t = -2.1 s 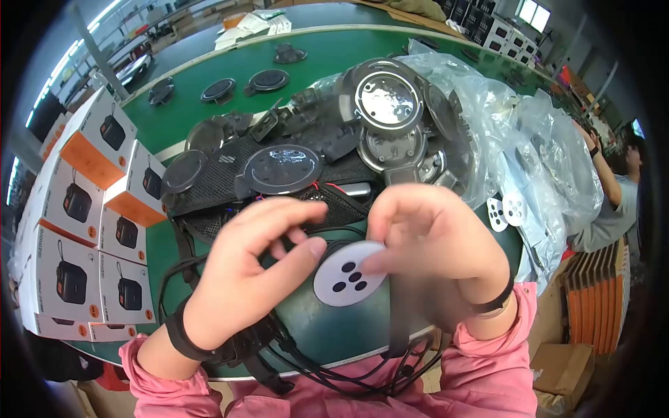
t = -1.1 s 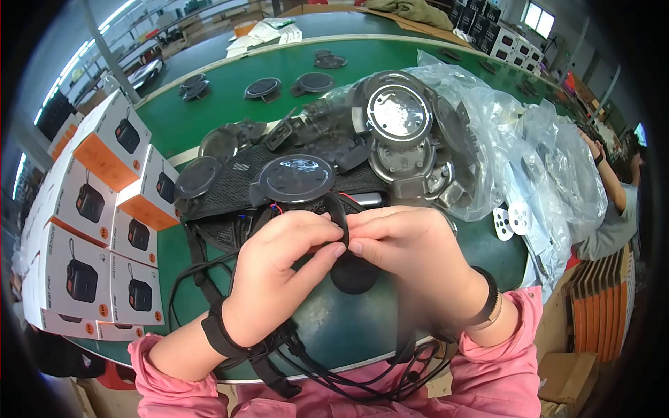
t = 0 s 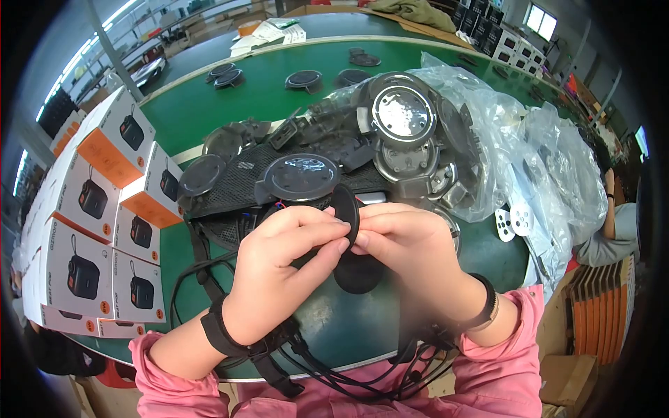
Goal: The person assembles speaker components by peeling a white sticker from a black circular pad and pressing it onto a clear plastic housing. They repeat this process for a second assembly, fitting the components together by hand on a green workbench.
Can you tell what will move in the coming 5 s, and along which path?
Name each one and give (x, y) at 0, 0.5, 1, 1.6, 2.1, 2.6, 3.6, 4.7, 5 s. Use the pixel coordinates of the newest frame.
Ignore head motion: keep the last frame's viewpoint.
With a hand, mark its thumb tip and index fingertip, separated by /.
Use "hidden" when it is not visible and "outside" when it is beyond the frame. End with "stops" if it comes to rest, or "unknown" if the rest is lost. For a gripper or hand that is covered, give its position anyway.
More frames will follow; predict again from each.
black circular pad: (346, 214) (342, 215) (345, 216) (355, 227) (367, 277) (376, 267) (432, 211) (388, 268) (376, 282)
white perforated sticker backing: hidden hidden hidden (360, 260) (507, 271) (522, 218) (515, 219) stops
smoky clear plastic housing: (301, 177) (301, 177) (301, 177) (301, 177) (301, 177) (301, 177) (309, 179) (330, 193) (344, 227)
left hand: (336, 246)/(343, 231) (337, 251)/(348, 240) (336, 247)/(342, 229) (345, 276)/(349, 256) (328, 263)/(337, 262) (339, 264)/(351, 263) (295, 197)/(304, 171) (302, 238)/(329, 231) (297, 259)/(315, 198)
right hand: (359, 241)/(348, 227) (358, 242)/(350, 233) (363, 238)/(352, 230) (372, 272)/(374, 262) (525, 275)/(519, 267) (535, 231)/(531, 226) (447, 201)/(423, 182) (422, 229)/(407, 222) (395, 239)/(381, 231)

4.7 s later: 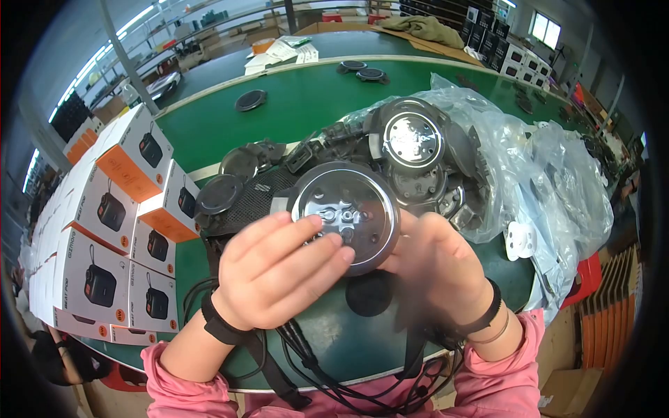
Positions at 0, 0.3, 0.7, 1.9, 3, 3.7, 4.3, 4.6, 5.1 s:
black circular pad: (392, 292) (383, 304) hidden (341, 300) (340, 288) (343, 281) (342, 268) (252, 103) (226, 127)
smoky clear plastic housing: (343, 217) (355, 250) (340, 246) (344, 298) (340, 286) (347, 274) (342, 266) (253, 107) (226, 131)
left hand: (316, 262)/(342, 256) (312, 281)/(330, 228) (312, 249)/(323, 231) (334, 321)/(342, 286) (335, 305)/(332, 283) (334, 270)/(343, 258) (306, 249)/(334, 239) (219, 111)/(226, 108) (214, 127)/(212, 132)
right hand: (426, 255)/(412, 250) (402, 264)/(389, 257) (394, 276)/(389, 262) (395, 312)/(391, 298) (391, 301)/(380, 288) (376, 278)/(378, 266) (383, 250)/(362, 233) (384, 248)/(368, 232) (378, 261)/(362, 242)

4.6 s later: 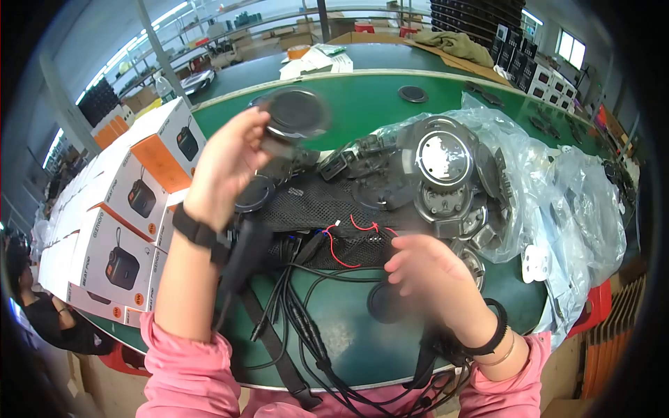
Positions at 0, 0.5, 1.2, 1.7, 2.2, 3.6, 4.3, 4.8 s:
black circular pad: (295, 110) (262, 129) (302, 141) stops
smoky clear plastic housing: (295, 113) (262, 132) (302, 142) stops
black circular pad: (389, 301) (389, 301) (389, 301) (392, 302) (391, 308) (387, 248) stops
left hand: (261, 113)/(268, 111) (250, 128)/(247, 132) (368, 205)/(375, 186) (374, 326)/(387, 297) (375, 331)/(380, 308) (383, 281)/(390, 270) stops
right hand: (410, 259)/(396, 243) (403, 271)/(389, 252) (428, 247)/(413, 237) (428, 246)/(412, 237) (444, 237)/(427, 229) (401, 280)/(400, 267) (406, 272)/(404, 263) (401, 279)/(401, 270)

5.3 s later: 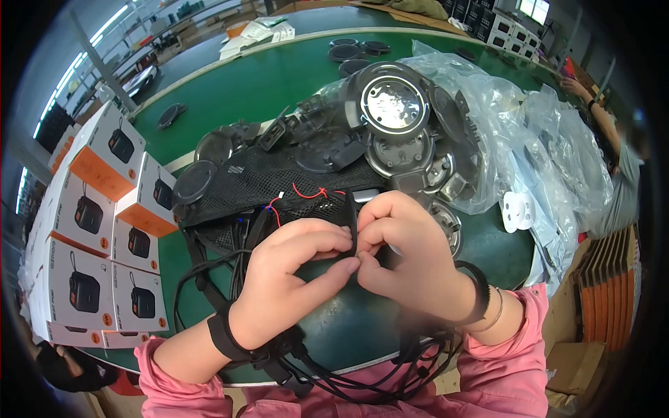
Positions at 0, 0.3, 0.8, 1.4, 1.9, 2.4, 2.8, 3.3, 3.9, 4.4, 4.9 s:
black circular pad: (351, 222) (354, 224) (340, 212) (347, 221) (336, 236) (341, 233) (351, 254) (303, 288) (320, 262) (338, 329) (322, 299)
white perforated sticker backing: hidden (356, 224) hidden hidden (398, 246) (520, 209) stops
smoky clear plastic housing: (194, 181) (194, 181) (194, 181) (194, 181) (194, 181) (194, 181) (194, 181) (194, 181) (190, 177) (241, 248) (288, 244)
left hand: (346, 264)/(348, 246) (343, 259)/(343, 246) (337, 252)/(339, 239) (342, 265)/(343, 243) (299, 234)/(310, 228) (298, 227)/(313, 223) (308, 238)/(323, 231) (262, 224)/(292, 233) (192, 167)/(186, 157) (257, 229)/(265, 184) (187, 195)/(249, 174)
right hand: (363, 256)/(367, 252) (361, 251)/(366, 245) (360, 248)/(357, 236) (364, 255)/(368, 246) (436, 250)/(429, 242) (534, 202)/(530, 203) (472, 244)/(463, 226) (362, 294)/(344, 274) (354, 250)/(339, 228) (359, 289)/(334, 266) (353, 278)/(338, 262)

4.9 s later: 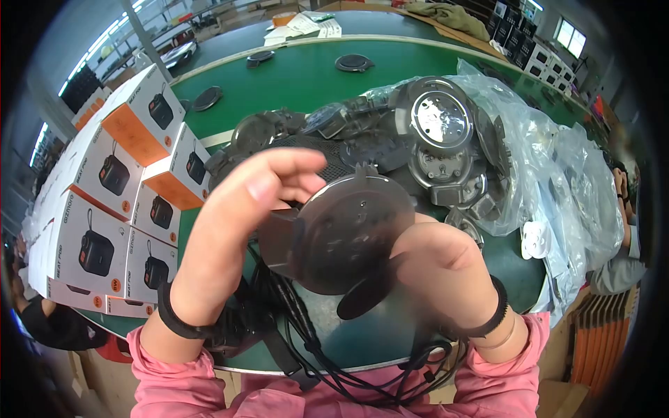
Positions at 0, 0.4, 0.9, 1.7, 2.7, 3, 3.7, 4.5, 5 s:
black circular pad: (368, 293) (377, 279) (366, 274) (365, 303) (356, 296) (356, 291) (357, 275) (350, 277) (355, 270)
smoky clear plastic housing: (351, 234) (343, 240) (353, 254) (357, 288) (356, 288) (353, 282) (355, 266) stops
left hand: (267, 166)/(312, 161) (319, 241)/(329, 210) (321, 276)/(336, 239) (345, 310)/(360, 275) (347, 302)/(356, 275) (347, 296)/(350, 270) (351, 269)/(347, 259) (336, 248)/(359, 245) (330, 237)/(352, 234)
right hand: (400, 275)/(390, 259) (419, 268)/(422, 247) (401, 287)/(401, 262) (415, 313)/(406, 296) (412, 305)/(402, 288) (400, 300)/(398, 286) (391, 280)/(389, 261) (384, 271)/(387, 254) (397, 247)/(383, 220)

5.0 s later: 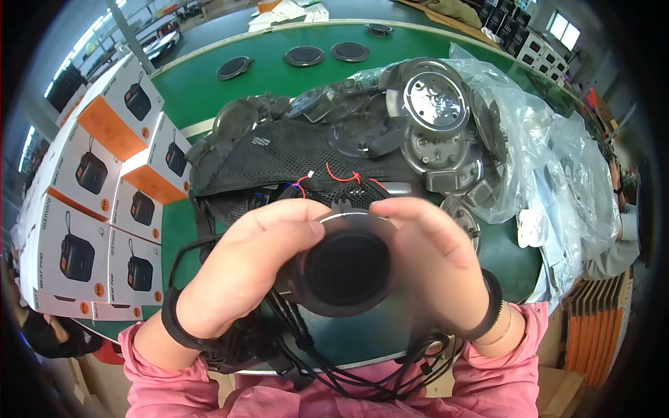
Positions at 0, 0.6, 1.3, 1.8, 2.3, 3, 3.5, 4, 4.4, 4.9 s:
black circular pad: (347, 268) (362, 266) (376, 210) (245, 60) (254, 54) stops
smoky clear plastic housing: (346, 263) (358, 254) (376, 210) (244, 64) (254, 55) stops
black pads with white backing: hidden hidden hidden (452, 216) (443, 220) (432, 225) (373, 255) (367, 270) (362, 280) (362, 280)
round pad with white perforated backing: hidden hidden hidden hidden hidden hidden (442, 236) (442, 236) (442, 236) (455, 226)
left hand: (318, 231)/(343, 226) (349, 261)/(348, 242) (323, 249)/(341, 246) (227, 64)/(223, 70) (240, 43)/(246, 48) (412, 246)/(417, 241) (335, 267)/(355, 253) (392, 263)/(414, 247) (397, 251)/(411, 241) (444, 254)/(445, 221)
right hand: (394, 240)/(377, 210) (379, 266)/(373, 240) (409, 255)/(421, 180) (401, 248)/(400, 188) (412, 229)/(402, 191) (522, 191)/(494, 180) (530, 168)/(504, 164) (449, 258)/(449, 198) (477, 252)/(473, 206) (484, 236)/(489, 191)

